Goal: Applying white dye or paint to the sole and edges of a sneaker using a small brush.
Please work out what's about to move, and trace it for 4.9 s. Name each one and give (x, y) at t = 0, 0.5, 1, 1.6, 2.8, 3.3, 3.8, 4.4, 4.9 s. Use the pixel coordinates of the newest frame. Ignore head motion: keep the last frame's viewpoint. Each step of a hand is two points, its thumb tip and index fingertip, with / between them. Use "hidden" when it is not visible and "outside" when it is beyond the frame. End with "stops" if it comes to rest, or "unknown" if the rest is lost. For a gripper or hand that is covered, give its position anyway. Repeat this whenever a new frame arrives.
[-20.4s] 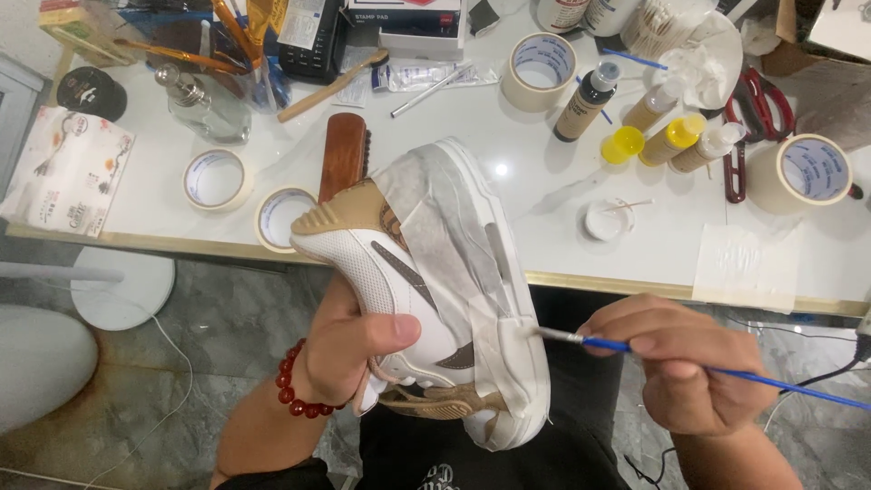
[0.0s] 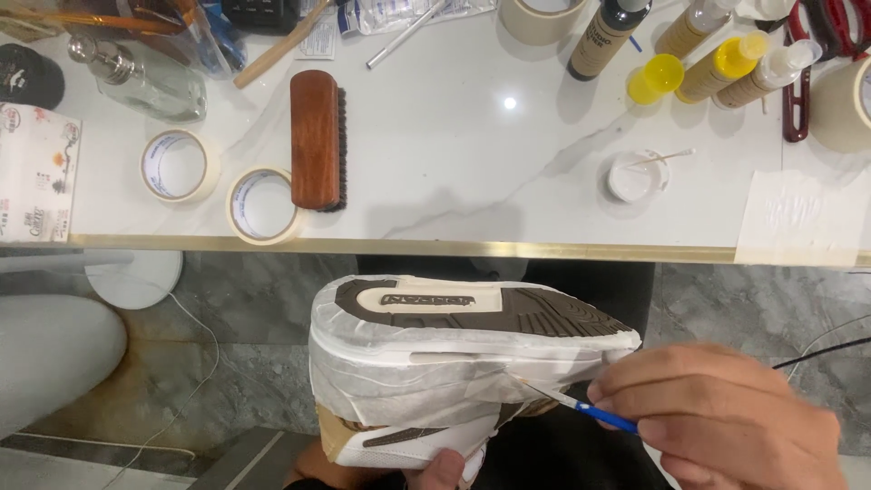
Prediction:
white and tan sneaker with masking tape: hidden hidden (448, 341) (453, 337) (445, 324) (436, 317) (429, 313) (416, 317) (421, 313)
small blue-handled paintbrush: (660, 434) (694, 410) (730, 378) (740, 386) (735, 306) (727, 437) (681, 407) (661, 412) (649, 416)
right hand: (642, 436)/(651, 426) (662, 407)/(661, 386) (678, 376)/(670, 354) (657, 384)/(649, 353) (668, 323)/(660, 329) (697, 452)/(680, 414) (652, 418)/(638, 383) (626, 419)/(618, 390) (620, 412)/(603, 380)

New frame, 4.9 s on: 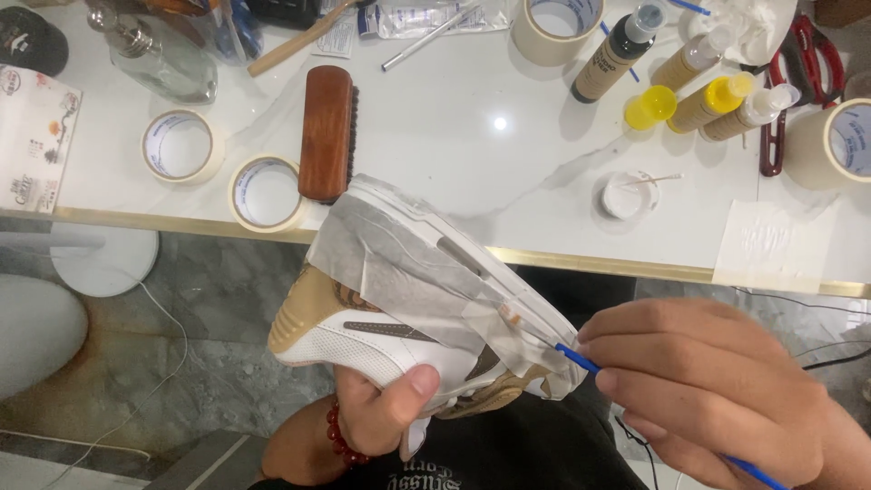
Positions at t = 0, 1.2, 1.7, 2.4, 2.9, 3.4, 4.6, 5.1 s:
white and tan sneaker with masking tape: (422, 310) (423, 309) (422, 309) (413, 313) (411, 324) (416, 327) (415, 326) (415, 308)
small blue-handled paintbrush: (651, 406) (693, 417) (696, 419) (730, 408) (705, 401) (683, 424) (656, 435) (659, 428)
left hand: (424, 374)/(446, 333) (357, 325)/(380, 259) (349, 320)/(375, 253) (367, 359)/(390, 294) (391, 388)/(408, 330) (429, 410)/(460, 387) (438, 408)/(465, 388) (400, 363)/(415, 302)
right hand: (622, 404)/(609, 371) (658, 428)/(647, 395) (670, 423)/(654, 391) (675, 397)/(665, 377) (643, 377)/(633, 358) (639, 399)/(630, 382) (608, 432)/(616, 405) (629, 432)/(623, 402)

